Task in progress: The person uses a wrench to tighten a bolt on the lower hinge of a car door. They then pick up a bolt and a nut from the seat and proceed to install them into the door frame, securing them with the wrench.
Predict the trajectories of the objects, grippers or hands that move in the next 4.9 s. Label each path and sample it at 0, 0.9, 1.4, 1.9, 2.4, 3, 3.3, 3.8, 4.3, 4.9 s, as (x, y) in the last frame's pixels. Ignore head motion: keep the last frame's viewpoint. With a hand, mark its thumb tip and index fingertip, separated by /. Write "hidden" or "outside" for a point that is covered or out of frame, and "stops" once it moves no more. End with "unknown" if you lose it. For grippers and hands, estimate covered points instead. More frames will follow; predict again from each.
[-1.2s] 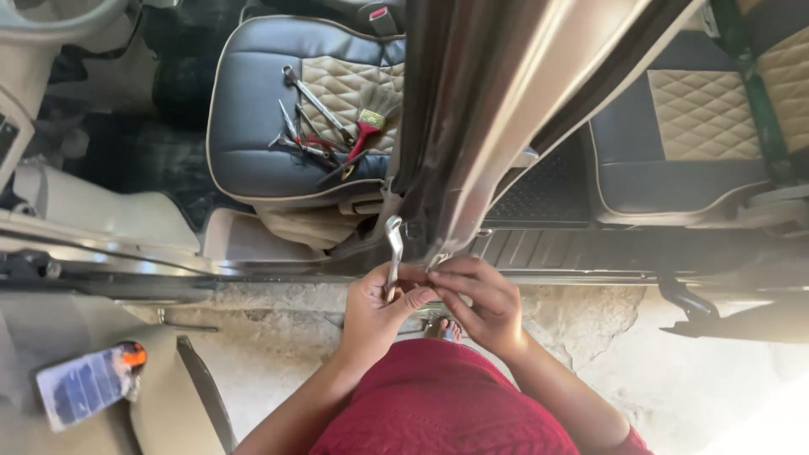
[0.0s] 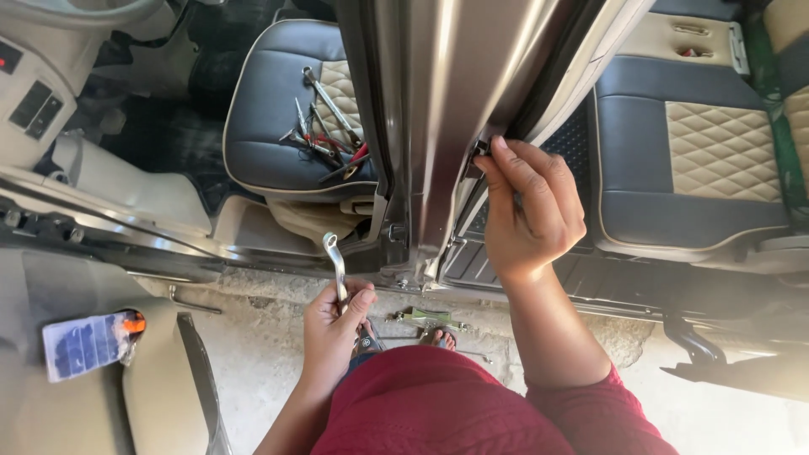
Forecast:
silver offset ring wrench: (339, 272) (325, 259) (321, 257) (317, 259) (335, 258) (426, 223) (429, 209) stops
left hand: (371, 293)/(372, 289) (348, 278)/(355, 276) (337, 273)/(351, 275) (331, 274)/(346, 277) (344, 279)/(361, 276) (438, 229)/(433, 233) (436, 215)/(433, 221) (439, 214)/(435, 214) (435, 209)/(433, 211) (434, 210)/(435, 211)
right hand: (481, 153)/(498, 148) (500, 152)/(503, 154) (507, 157)/(503, 155) (500, 160)/(515, 145) (517, 158)/(512, 164) (494, 145)/(501, 138) (487, 155)/(499, 133) (488, 144)/(501, 140) (516, 151)/(494, 153) (488, 146)/(499, 154)

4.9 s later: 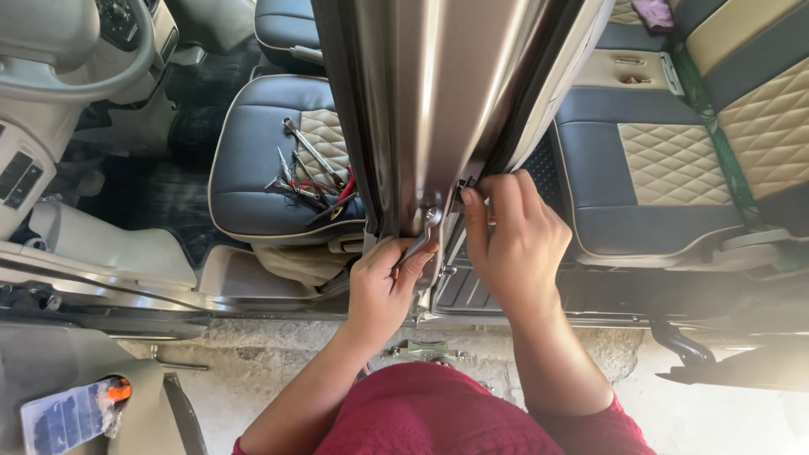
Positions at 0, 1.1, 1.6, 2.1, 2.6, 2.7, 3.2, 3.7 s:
right hand: (470, 188)/(480, 194) (491, 210)/(479, 191) (480, 187)/(484, 178) (470, 198)/(484, 181) (485, 188)/(484, 173) (482, 186)/(482, 174) (484, 197)/(496, 168) (482, 188)/(491, 191)

